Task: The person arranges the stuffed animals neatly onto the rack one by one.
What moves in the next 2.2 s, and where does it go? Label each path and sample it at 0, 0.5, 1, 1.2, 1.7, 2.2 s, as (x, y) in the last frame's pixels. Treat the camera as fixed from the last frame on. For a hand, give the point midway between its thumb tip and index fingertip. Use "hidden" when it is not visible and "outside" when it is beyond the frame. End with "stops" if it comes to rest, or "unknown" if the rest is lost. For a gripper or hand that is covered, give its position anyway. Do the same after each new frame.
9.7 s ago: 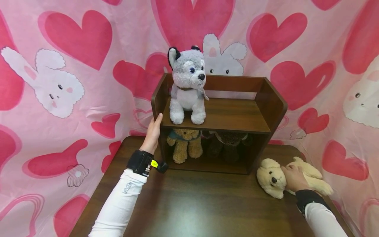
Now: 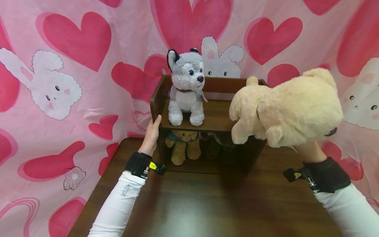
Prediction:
cream plush puppy: (284, 111) (278, 104) (267, 94) (261, 89) (250, 90) (243, 90)

